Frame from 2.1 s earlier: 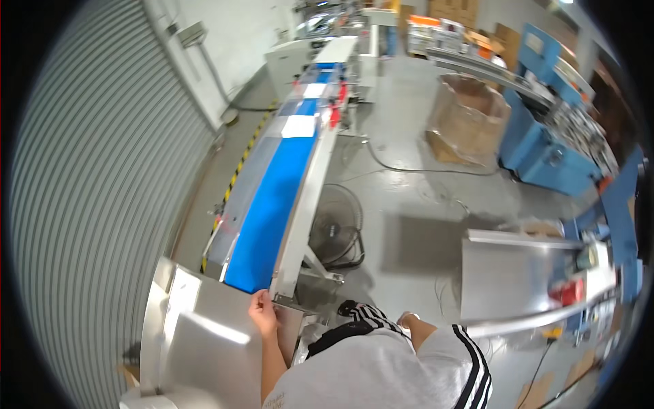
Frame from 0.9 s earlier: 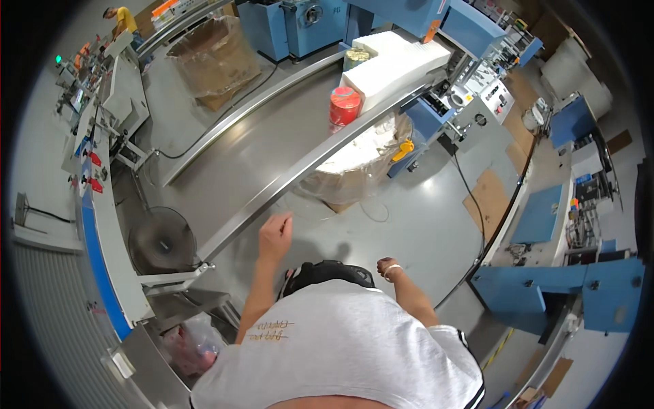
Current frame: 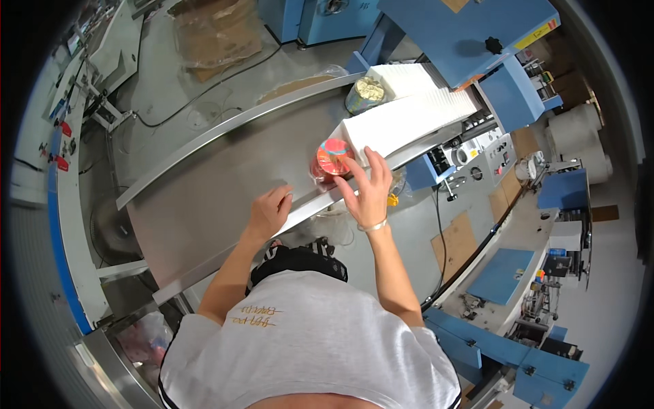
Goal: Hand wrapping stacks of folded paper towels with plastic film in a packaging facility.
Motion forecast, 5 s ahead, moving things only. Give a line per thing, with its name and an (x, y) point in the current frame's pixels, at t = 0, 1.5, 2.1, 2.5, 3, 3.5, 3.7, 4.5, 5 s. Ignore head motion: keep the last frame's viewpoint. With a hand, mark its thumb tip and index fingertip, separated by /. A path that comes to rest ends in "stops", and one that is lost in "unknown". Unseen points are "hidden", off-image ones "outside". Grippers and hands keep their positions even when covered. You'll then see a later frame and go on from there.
red cylindrical container: (330, 164) (264, 142) (268, 147) (268, 141) (268, 134) stops
left hand: (289, 198)/(290, 190) (277, 151)/(261, 131) (280, 155)/(266, 134) unknown
right hand: (341, 180)/(349, 160) (338, 163)/(331, 145) (336, 168)/(333, 149) (337, 162)/(334, 148) (333, 163)/(331, 148) (355, 191)/(350, 179) (370, 183)/(369, 178) (433, 138)/(442, 129) (436, 130)/(448, 121)

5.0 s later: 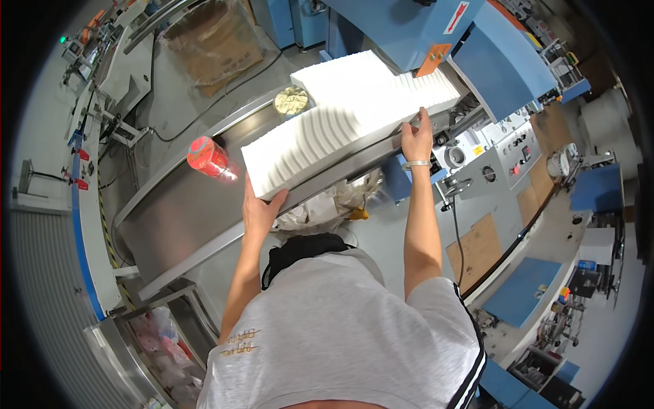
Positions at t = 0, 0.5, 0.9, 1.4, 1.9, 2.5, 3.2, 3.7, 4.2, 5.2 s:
long row of folded white paper towels: (327, 138) (327, 138) (327, 138) (327, 138) (327, 138) (327, 138) (327, 138) (310, 139) (286, 147) (206, 191)
left hand: (284, 192)/(254, 166) (285, 191)/(252, 168) (283, 191)/(251, 167) (285, 190)/(252, 167) (284, 191)/(251, 169) (284, 190)/(250, 169) (283, 190)/(249, 170) (262, 180)/(252, 165) (266, 172)/(258, 159) (186, 227)/(178, 218)
right hand: (406, 124)/(424, 110) (411, 124)/(420, 107) (409, 126)/(422, 110) (413, 126)/(424, 106) (416, 123)/(427, 107) (414, 125)/(421, 109) (413, 118)/(419, 109) (396, 109)/(418, 108) (378, 128)/(392, 114) (213, 148)/(225, 125)

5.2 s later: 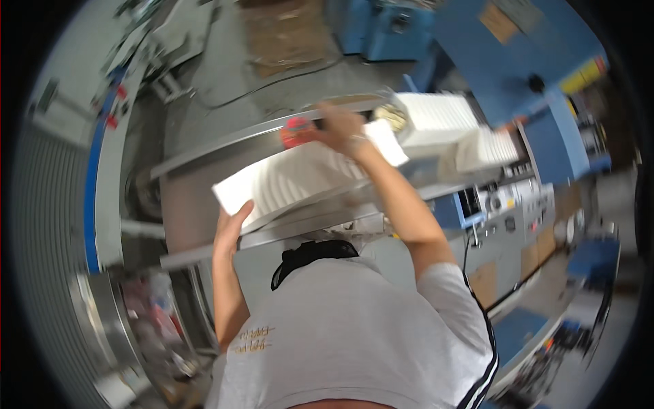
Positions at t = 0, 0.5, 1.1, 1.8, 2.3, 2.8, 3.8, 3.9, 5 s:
red cylindrical container: (297, 133) (372, 115) (430, 164) (442, 161) stops
long row of folded white paper towels: (307, 174) (307, 175) (314, 171) (292, 180) (267, 195) (258, 194) (104, 324) stops
left hand: (252, 203)/(236, 190) (244, 205)/(226, 188) (246, 203)/(231, 193) (237, 200)/(231, 194) (208, 205)/(209, 203) (224, 208)/(222, 192) (114, 348)/(118, 344) (114, 351)/(118, 346) (98, 287)/(104, 283)
right hand: (308, 133)/(324, 114) (359, 135)/(393, 92) (442, 148)/(450, 144) (363, 162)/(380, 149) (358, 158)/(364, 166) (329, 177)/(342, 164) (94, 282)/(95, 274) (93, 286)/(94, 280) (117, 358)/(117, 367)

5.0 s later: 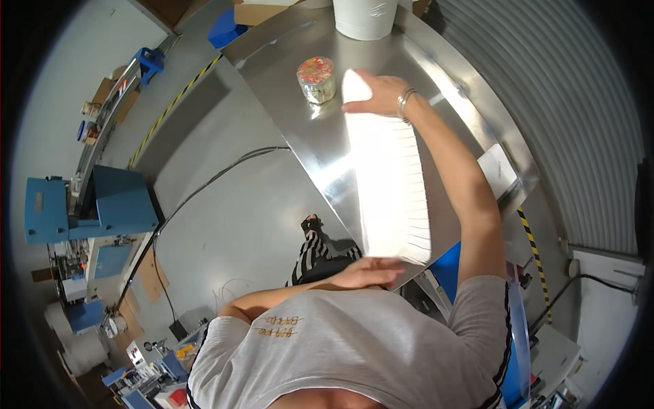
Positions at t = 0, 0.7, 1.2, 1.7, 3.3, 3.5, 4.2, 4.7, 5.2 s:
long row of folded white paper towels: (388, 174) (374, 167) (391, 179) (379, 157) stops
small stack of folded paper towels: hidden hidden hidden hidden (482, 317) (485, 304) (517, 404) stops
small stack of folded paper towels: hidden hidden hidden hidden hidden hidden (479, 290) outside outside
small stack of folded paper towels: hidden hidden hidden hidden hidden hidden hidden (441, 267) (504, 360)
left hand: (394, 276)/(405, 260) (407, 260)/(422, 249) (411, 255)/(432, 233) (409, 247)/(430, 239) (405, 229)/(422, 218) (403, 227)/(419, 222) (397, 217)/(415, 212) (399, 217)/(414, 206) (395, 211)/(412, 206)
right hand: (346, 111)/(358, 72) (458, 213)/(462, 188) (435, 245)/(448, 221) (435, 247)/(456, 221) (460, 259)/(460, 254) (489, 287)/(499, 296) (484, 275)/(482, 282) (438, 239)/(443, 229) (457, 252)/(476, 244)

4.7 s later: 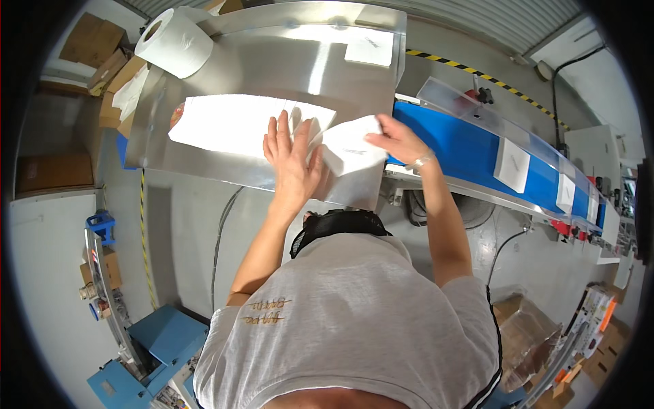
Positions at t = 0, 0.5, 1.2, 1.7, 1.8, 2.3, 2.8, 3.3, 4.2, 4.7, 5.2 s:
small stack of folded paper towels: (353, 145) (539, 180) (539, 180) (539, 180) (539, 180) (539, 180) (539, 180) (539, 180) hidden hidden hidden
small stack of folded paper towels: hidden hidden (335, 140) (473, 150) (568, 206) (568, 206) (568, 206) (568, 206) (568, 206) hidden hidden
small stack of folded paper towels: hidden hidden hidden hidden (324, 135) (433, 137) (577, 212) (577, 212) (577, 212) (577, 212) hidden
small stack of folded paper towels: hidden hidden hidden hidden hidden hidden (305, 141) (463, 149) (564, 201) stops
small stack of folded paper towels: hidden hidden hidden hidden hidden hidden hidden hidden (434, 138) (559, 194) (559, 194)
small stack of folded paper towels: hidden hidden hidden hidden hidden hidden hidden hidden hidden (266, 137) (528, 183)
left hand: (316, 149)/(316, 129) (309, 147)/(316, 130) (311, 144)/(309, 123) (302, 144)/(311, 130) (303, 145)/(312, 132) (290, 140)/(295, 122) (292, 140)/(293, 118) (283, 140)/(289, 122) (275, 136)/(282, 120) (277, 136)/(277, 113) (270, 136)/(277, 120)
right hand: (372, 135)/(370, 125) (403, 131)/(411, 110) (358, 140)/(357, 125) (434, 132)/(452, 115) (403, 133)/(413, 108) (448, 130)/(459, 135) (335, 132)/(334, 113) (434, 124)/(452, 113) (451, 123)/(464, 127) (327, 123)/(328, 108) (422, 120)/(440, 106)

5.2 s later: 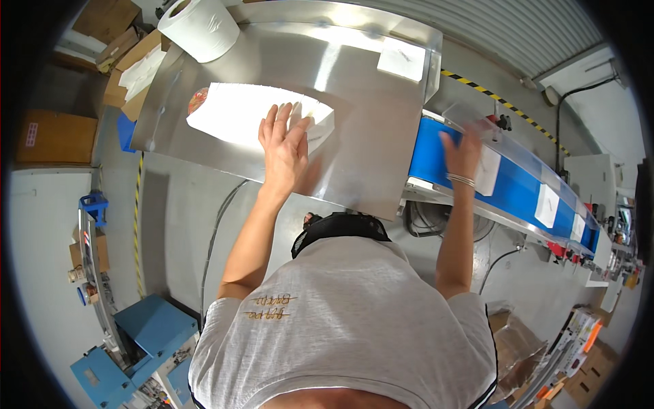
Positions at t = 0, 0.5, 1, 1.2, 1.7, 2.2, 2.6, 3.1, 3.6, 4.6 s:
small stack of folded paper towels: hidden (357, 136) (501, 181) (501, 181) (501, 181) (501, 181) (501, 181) (501, 181) hidden hidden
small stack of folded paper towels: hidden hidden (315, 123) (318, 126) (447, 150) (568, 200) stops
small stack of folded paper towels: hidden hidden hidden hidden hidden (274, 131) (451, 152) (544, 188) stops
small stack of folded paper towels: hidden hidden hidden hidden hidden hidden hidden (299, 122) (437, 145) (485, 164)
left hand: (298, 136)/(307, 121) (294, 131)/(295, 109) (293, 132)/(301, 120) (300, 134)/(304, 116) (282, 130)/(289, 115) (285, 126)/(285, 106) (269, 127)/(276, 109) (276, 128)/(283, 114) (266, 122)/(272, 107) (258, 123)/(264, 106)
right hand: (441, 137)/(459, 125) (374, 128)/(375, 121) (407, 135)/(417, 114) (333, 133)/(332, 105) (464, 141)/(479, 144) (338, 122)/(340, 110) (460, 143)/(475, 142) (310, 124)/(310, 103) (450, 137)/(457, 141) (441, 131)/(442, 135)

